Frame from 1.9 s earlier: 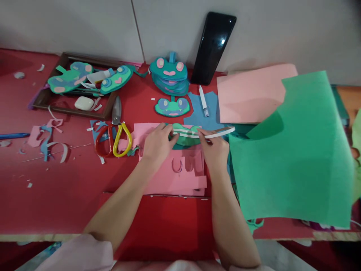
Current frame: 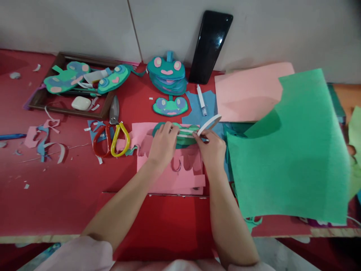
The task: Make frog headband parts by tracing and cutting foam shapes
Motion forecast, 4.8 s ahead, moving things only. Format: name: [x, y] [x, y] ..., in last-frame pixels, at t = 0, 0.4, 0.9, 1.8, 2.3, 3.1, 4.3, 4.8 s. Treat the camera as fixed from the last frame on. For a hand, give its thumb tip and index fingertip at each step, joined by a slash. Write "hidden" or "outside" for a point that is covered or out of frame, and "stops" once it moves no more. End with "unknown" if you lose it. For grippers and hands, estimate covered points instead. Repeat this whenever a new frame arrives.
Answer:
white double-sided tape roll: [209, 125] [208, 124] [214, 131] [221, 125] [220, 125] [224, 126] [220, 131] [218, 130]
left hand: [174, 135]/[178, 133] [193, 153]/[186, 134] [195, 152]/[190, 134] [173, 135]/[176, 122] [171, 132]/[167, 125] [165, 127]/[168, 109] [166, 132]/[175, 124] [187, 145]/[193, 137]
right hand: [196, 134]/[196, 135] [196, 134]/[196, 135] [198, 133]/[196, 132] [206, 132]/[201, 125] [205, 132]/[201, 126] [208, 130]/[204, 124] [202, 131]/[197, 128] [200, 131]/[198, 129]

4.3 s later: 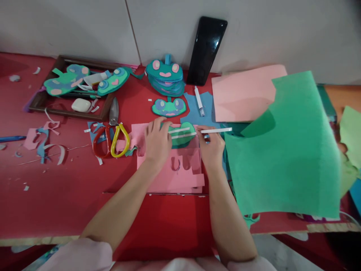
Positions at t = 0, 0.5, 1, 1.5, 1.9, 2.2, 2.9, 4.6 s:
white double-sided tape roll: [217, 131] [215, 130] [214, 131] [212, 126] stops
left hand: [165, 133]/[174, 125] [185, 144]/[191, 137] [186, 149]/[190, 138] [188, 152]/[194, 139] [189, 150]/[194, 136] [190, 148]/[195, 135] [182, 142]/[191, 134] [190, 138]/[190, 145]
right hand: [200, 131]/[195, 128] [198, 131]/[195, 129] [200, 129]/[196, 128] [203, 130]/[194, 128] [201, 131]/[193, 129] [200, 133]/[192, 131] [209, 127]/[199, 129] [204, 130]/[197, 133]

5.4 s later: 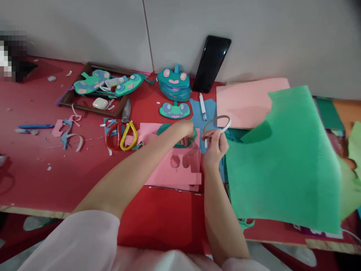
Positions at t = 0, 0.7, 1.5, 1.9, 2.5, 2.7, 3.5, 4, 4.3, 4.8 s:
white double-sided tape roll: [217, 126] [220, 128] [195, 121] [197, 122] [196, 131] [196, 132] [196, 138] [202, 130] [201, 130] [189, 132]
left hand: [192, 138]/[192, 144] [187, 134]/[188, 137] [186, 124]/[193, 133] [187, 124]/[190, 134] [175, 122]/[176, 139] [175, 122]/[175, 140] [176, 123]/[174, 142] [190, 132]/[196, 138] [190, 130]/[193, 138] [180, 116]/[181, 129]
right hand: [220, 130]/[207, 137] [233, 125]/[225, 130] [203, 126]/[201, 135] [208, 127]/[204, 138] [205, 145]/[196, 153] [203, 148]/[195, 155] [217, 140]/[207, 151] [216, 125]/[209, 132] [216, 126]/[209, 132] [203, 134]/[198, 129]

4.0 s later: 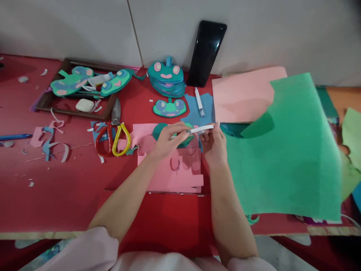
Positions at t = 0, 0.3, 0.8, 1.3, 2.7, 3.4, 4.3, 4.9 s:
white double-sided tape roll: [201, 129] [201, 129] [188, 132] [188, 130] [178, 128] stops
left hand: [189, 132]/[196, 137] [189, 129]/[193, 138] [177, 115]/[179, 129] [176, 115]/[176, 130] [167, 110]/[167, 126] stops
right hand: [217, 122]/[209, 130] [217, 123]/[209, 130] [204, 133]/[197, 128] [205, 128]/[199, 127] [194, 135]/[195, 127] [190, 135]/[191, 130] [193, 134]/[190, 132] [192, 135]/[190, 134]

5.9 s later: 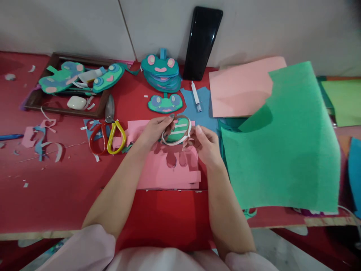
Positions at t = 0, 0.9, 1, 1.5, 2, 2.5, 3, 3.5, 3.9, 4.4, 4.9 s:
white double-sided tape roll: [177, 130] [188, 124] [189, 125] [169, 108] [132, 95] [143, 100] [143, 100] [132, 96] [121, 93] stops
left hand: [175, 114]/[173, 129] [177, 118]/[181, 123] [177, 119]/[180, 125] [163, 114]/[160, 109] [136, 109]/[125, 97] [133, 106]/[121, 103] [140, 108]/[131, 98] unknown
right hand: [196, 128]/[188, 137] [204, 117]/[198, 124] [205, 117]/[198, 123] [198, 120]/[193, 123] [190, 125]/[188, 127] [188, 126]/[185, 128] [187, 126]/[184, 128] [190, 125]/[187, 126] [198, 124]/[195, 124] [192, 125]/[191, 121] [191, 124]/[189, 123]

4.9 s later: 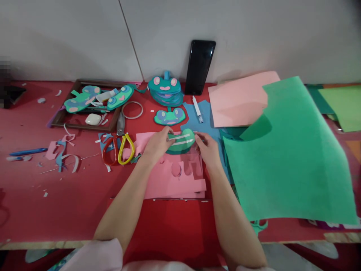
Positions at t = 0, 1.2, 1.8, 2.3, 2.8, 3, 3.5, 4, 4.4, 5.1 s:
light green frog-head foam cutout: [180, 139] [186, 137] [185, 136] [180, 132] [179, 132] [179, 132] [183, 128] [187, 135] stops
left hand: [174, 141]/[174, 136] [176, 129]/[171, 134] [173, 124]/[168, 132] [177, 127]/[176, 127] [176, 126]/[174, 126] [175, 126]/[174, 125] [177, 125]/[167, 111] [192, 137]/[194, 133] stops
right hand: [195, 135]/[193, 133] [201, 131]/[199, 138] [203, 132]/[202, 142] [205, 130]/[200, 139] [196, 136]/[195, 140] [196, 136]/[194, 140] [197, 135]/[197, 140] [196, 135]/[197, 141] [195, 137]/[194, 140] [195, 138]/[194, 140]

